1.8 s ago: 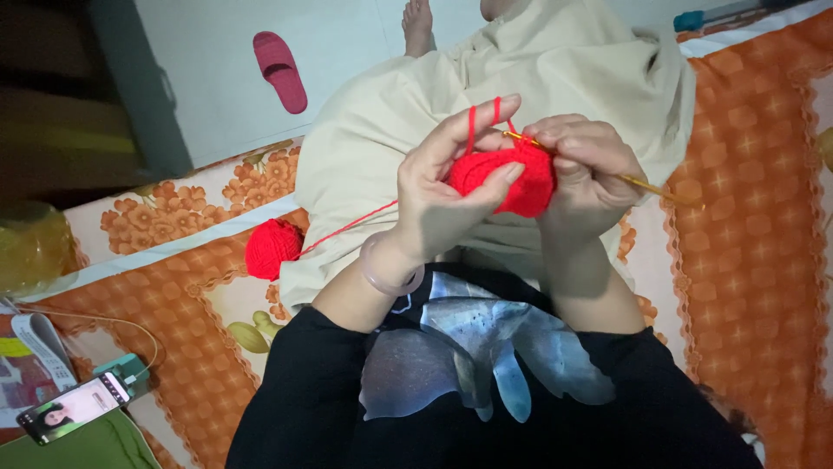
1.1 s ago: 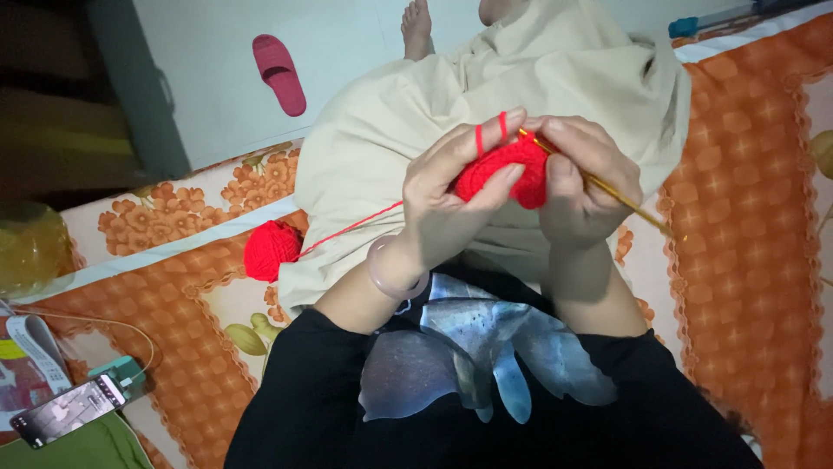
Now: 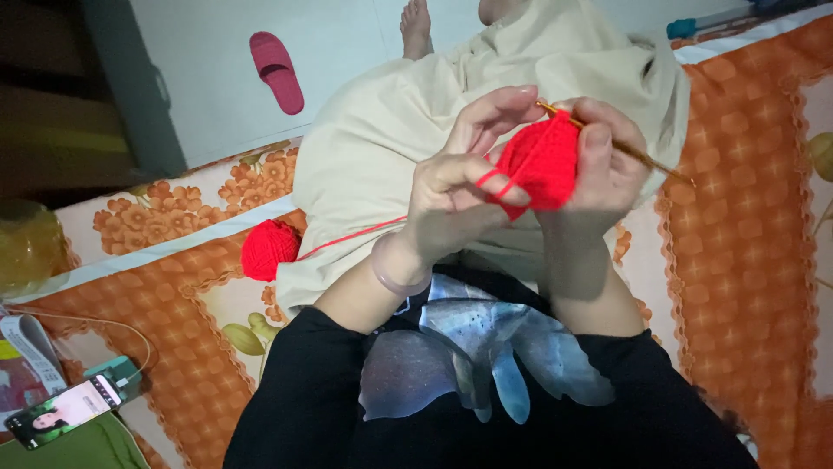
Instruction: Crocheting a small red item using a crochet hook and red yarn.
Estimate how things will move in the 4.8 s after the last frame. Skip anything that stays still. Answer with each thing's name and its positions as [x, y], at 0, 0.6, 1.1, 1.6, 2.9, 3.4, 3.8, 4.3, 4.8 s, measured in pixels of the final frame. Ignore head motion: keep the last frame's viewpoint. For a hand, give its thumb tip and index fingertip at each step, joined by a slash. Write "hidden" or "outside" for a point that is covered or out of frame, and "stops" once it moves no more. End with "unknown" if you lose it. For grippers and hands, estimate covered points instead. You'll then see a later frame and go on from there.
gold crochet hook: [616, 143] [597, 164] [589, 180] [597, 170] [636, 159] [594, 156] [604, 137] [623, 124] [604, 149]
small red crochet piece: [536, 164] [513, 184] [499, 178] [507, 182] [489, 194] [499, 176] [507, 181] [512, 185] [509, 190]
left hand: [521, 210]/[522, 199] [534, 170]/[500, 74] [518, 157]/[485, 76] [520, 161]/[484, 80] [495, 175]/[504, 104] [507, 155]/[504, 86] [507, 159]/[487, 95] [502, 157]/[493, 91] [510, 163]/[501, 90]
right hand: [594, 127]/[580, 110] [568, 157]/[549, 144] [550, 160]/[538, 153] [565, 164]/[551, 152] [582, 153]/[561, 168] [563, 155]/[544, 150] [586, 134]/[565, 136] [590, 127]/[569, 133] [573, 148]/[553, 148]

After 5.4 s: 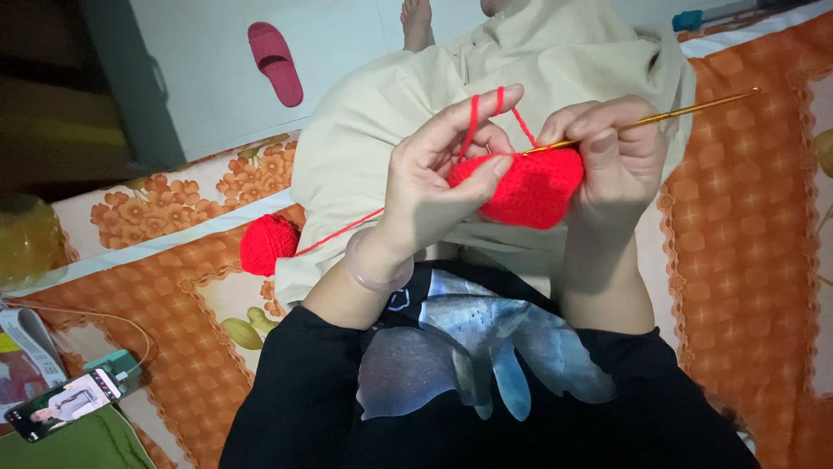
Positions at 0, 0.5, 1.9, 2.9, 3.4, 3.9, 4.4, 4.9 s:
gold crochet hook: [639, 122] [655, 129] [587, 193] [585, 157] [591, 155] [607, 158] [593, 170] [620, 155]
small red crochet piece: [519, 186] [517, 184] [503, 177] [500, 171] [499, 180] [506, 186] [501, 177] [517, 178]
left hand: [508, 159]/[509, 95] [500, 152]/[500, 99] [511, 152]/[496, 75] [485, 120]/[485, 90] [505, 152]/[498, 88] [520, 163]/[511, 99] [512, 154]/[500, 90] [467, 184]/[487, 175]
right hand: [598, 124]/[577, 133] [585, 134]/[567, 134] [562, 168]/[542, 161] [549, 156]/[543, 150] [544, 149]/[533, 142] [557, 143]/[546, 142] [536, 145]/[528, 144] [556, 141]/[549, 141]

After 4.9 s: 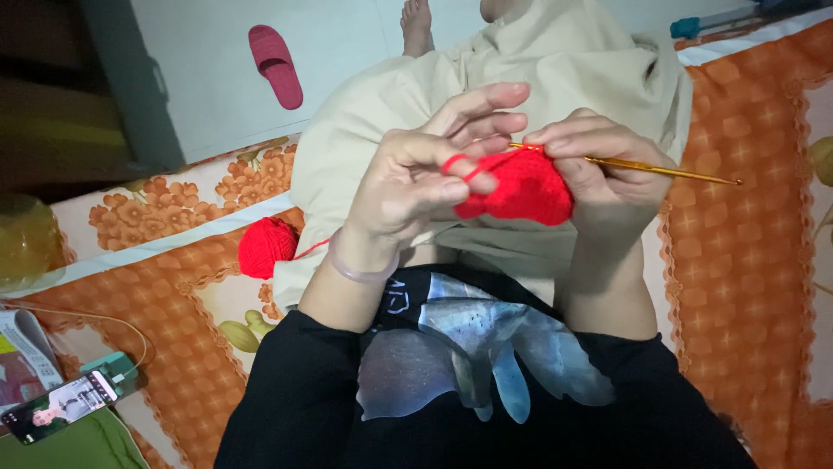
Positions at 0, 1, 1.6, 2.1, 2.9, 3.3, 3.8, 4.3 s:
gold crochet hook: [622, 163] [603, 188] [583, 140] [600, 170] [626, 185] [595, 155] [619, 132] [603, 142]
small red crochet piece: [519, 185] [525, 164] [510, 167] [497, 179] [483, 187] [500, 178] [519, 176] [512, 181]
left hand: [470, 191]/[490, 182] [521, 150]/[515, 123] [507, 142]/[486, 83] [511, 154]/[486, 84] [498, 163]/[507, 101] [521, 158]/[517, 105] [462, 173]/[479, 167] [499, 169]/[492, 93]
right hand: [559, 149]/[551, 149] [560, 144]/[559, 139] [565, 135]/[553, 117] [548, 159]/[540, 147] [562, 169]/[553, 168] [560, 152]/[547, 149] [590, 128]/[571, 127] [566, 134]/[550, 136]

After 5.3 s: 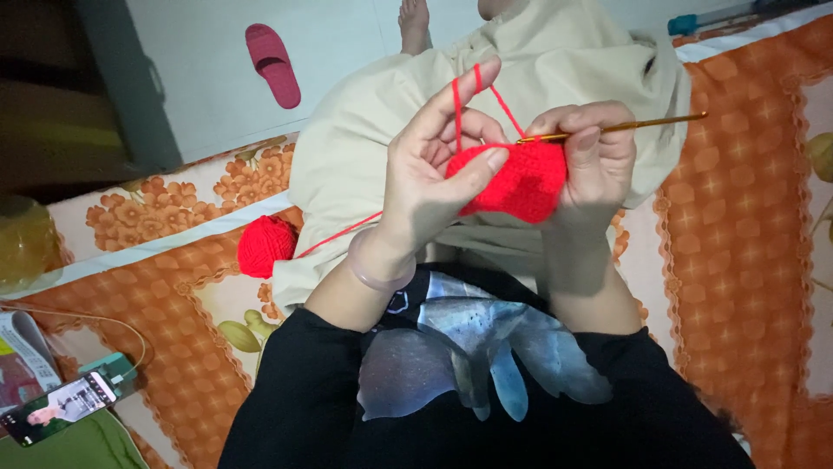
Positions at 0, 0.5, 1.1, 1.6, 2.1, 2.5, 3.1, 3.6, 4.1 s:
gold crochet hook: [612, 128] [637, 125] [637, 176] [617, 120] [594, 124] [620, 121] [646, 142] [623, 178] [664, 72]
small red crochet piece: [512, 180] [511, 179] [501, 175] [515, 174] [509, 176] [508, 182] [506, 183] [501, 173] [528, 117]
left hand: [503, 152]/[483, 72] [498, 149]/[484, 71] [495, 141]/[472, 72] [504, 149]/[478, 69] [504, 146]/[483, 78] [499, 150]/[483, 81] [494, 147]/[485, 83] [497, 141]/[475, 73] [509, 79]/[488, 0]
right hand: [585, 125]/[566, 127] [589, 128]/[569, 129] [565, 147]/[546, 143] [589, 123]/[570, 119] [572, 125]/[557, 120] [580, 129]/[562, 121] [570, 141]/[556, 140] [563, 152]/[540, 148] [599, 60]/[579, 63]

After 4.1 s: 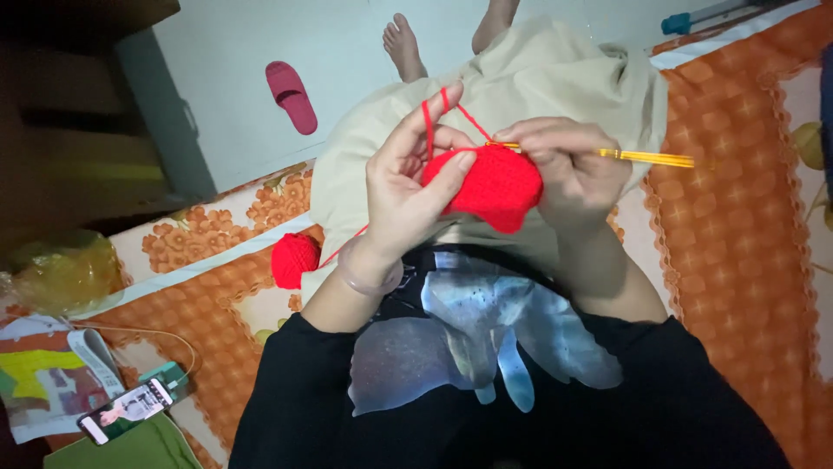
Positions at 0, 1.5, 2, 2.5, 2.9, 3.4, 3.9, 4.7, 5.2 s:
gold crochet hook: [592, 152] [566, 147] [576, 151] [594, 158] [604, 160] [603, 161] [592, 111] [591, 134] [628, 89]
small red crochet piece: [487, 185] [479, 127] [498, 139] [491, 154] [480, 152] [483, 156] [502, 145] [499, 161] [528, 148]
left hand: [469, 154]/[448, 93] [485, 103]/[463, 28] [506, 127]/[451, 53] [485, 126]/[464, 53] [471, 116]/[460, 55] [466, 108]/[465, 64] [494, 106]/[490, 61] [521, 145]/[496, 71] [489, 160]/[500, 123]
right hand: [539, 143]/[525, 142] [509, 119]/[486, 101] [529, 116]/[518, 103] [553, 136]/[536, 142] [549, 139]/[531, 140] [557, 143]/[541, 149] [552, 112]/[533, 111] [548, 121]/[536, 112] [596, 83]/[574, 88]

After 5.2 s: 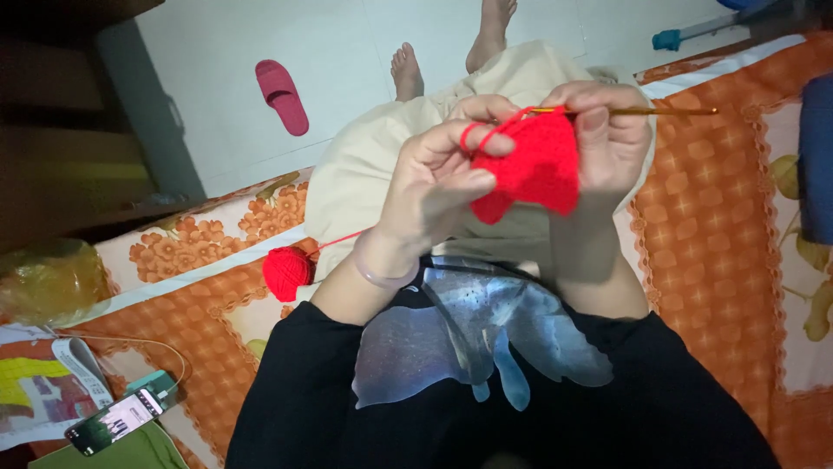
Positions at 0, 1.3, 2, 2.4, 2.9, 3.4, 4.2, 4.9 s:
gold crochet hook: [621, 111] [612, 148] [608, 144] [563, 108] [601, 155] [628, 167] [584, 134] [637, 113]
small red crochet piece: [527, 165] [520, 171] [522, 162] [517, 147] [502, 174] [489, 189] [500, 158] [537, 163]
left hand: [492, 179]/[502, 145] [517, 147]/[499, 107] [516, 129]/[509, 91] [506, 126]/[487, 79] [511, 143]/[486, 69] [499, 159]/[498, 86] [501, 132]/[507, 82] [459, 172]/[472, 176]
right hand: [591, 105]/[570, 107] [557, 128]/[543, 129] [566, 130]/[554, 117] [562, 104]/[551, 88] [559, 149]/[550, 133] [573, 153]/[554, 156] [555, 131]/[538, 129] [608, 111]/[588, 115]

